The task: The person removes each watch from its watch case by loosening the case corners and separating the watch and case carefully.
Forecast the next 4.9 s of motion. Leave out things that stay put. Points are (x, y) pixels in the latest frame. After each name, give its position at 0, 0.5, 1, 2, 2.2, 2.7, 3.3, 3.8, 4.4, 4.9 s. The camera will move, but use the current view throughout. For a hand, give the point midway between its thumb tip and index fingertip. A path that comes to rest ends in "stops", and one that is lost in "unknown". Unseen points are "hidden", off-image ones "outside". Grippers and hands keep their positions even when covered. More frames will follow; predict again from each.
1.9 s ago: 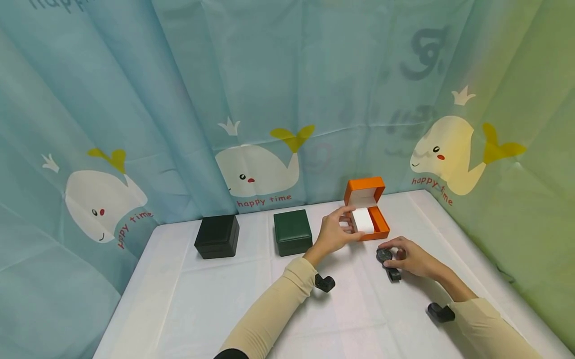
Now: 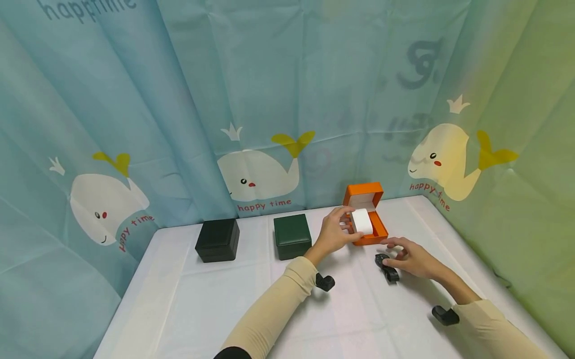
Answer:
left hand: (360, 222) (363, 222) (366, 219) (366, 222) (367, 223) (367, 224) (366, 226) (365, 225) (369, 220) (373, 219)
right hand: (382, 254) (387, 249) (390, 248) (394, 249) (395, 251) (397, 250) (396, 250) (395, 250) (392, 248) (390, 246)

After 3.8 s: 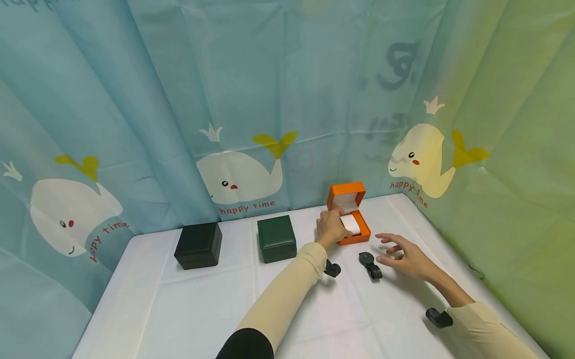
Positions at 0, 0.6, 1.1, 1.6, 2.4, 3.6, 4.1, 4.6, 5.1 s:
left hand: (349, 224) (352, 219) (356, 218) (356, 222) (345, 226) (317, 227) (305, 228) (292, 229) (281, 230)
right hand: (378, 248) (375, 246) (373, 245) (372, 244) (367, 244) (352, 240) (341, 235) (326, 233) (311, 231)

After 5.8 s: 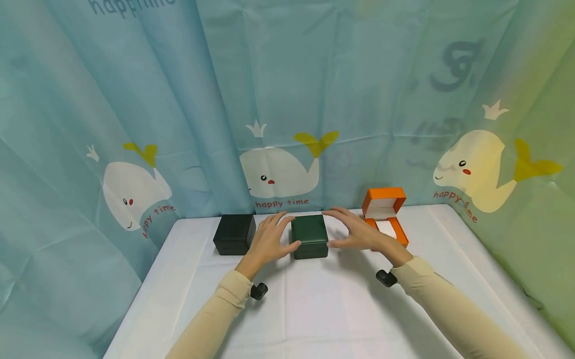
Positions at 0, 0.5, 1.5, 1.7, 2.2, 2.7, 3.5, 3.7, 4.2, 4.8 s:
right hand: (325, 229) (317, 230) stops

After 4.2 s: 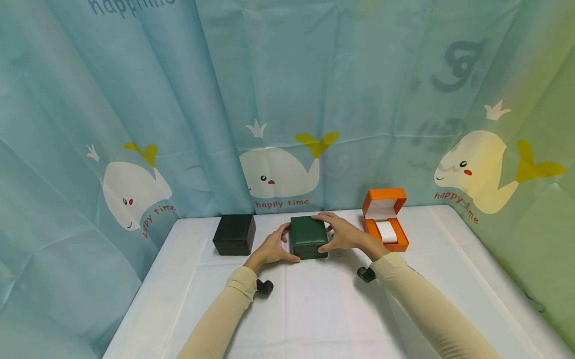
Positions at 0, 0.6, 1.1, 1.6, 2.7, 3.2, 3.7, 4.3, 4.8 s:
right hand: (315, 234) (315, 234) (316, 233) (315, 230) (315, 225) (315, 222) (314, 219) (314, 214) (317, 206)

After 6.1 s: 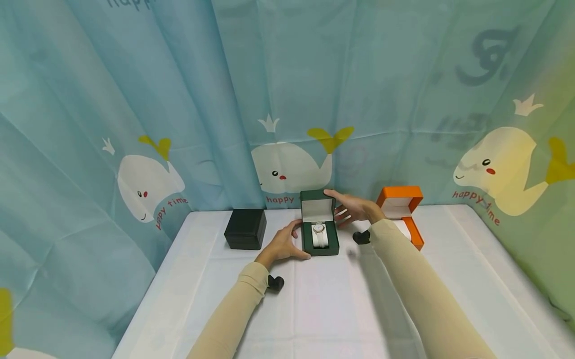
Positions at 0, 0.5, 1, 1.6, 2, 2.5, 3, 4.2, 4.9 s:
right hand: (329, 196) (329, 197) (333, 195) (336, 207) (336, 216) (331, 233) (331, 238) stops

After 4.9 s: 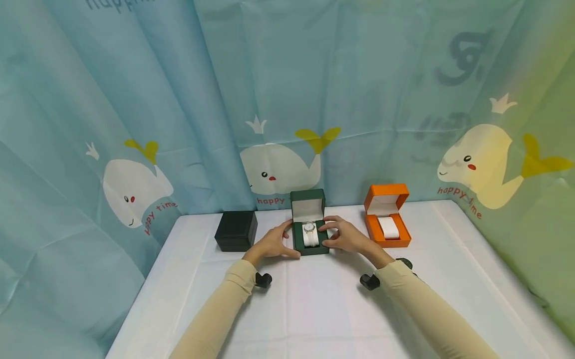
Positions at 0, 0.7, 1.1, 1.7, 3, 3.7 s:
left hand: (297, 237) (297, 232) (301, 230) (307, 233) (309, 235) (311, 230)

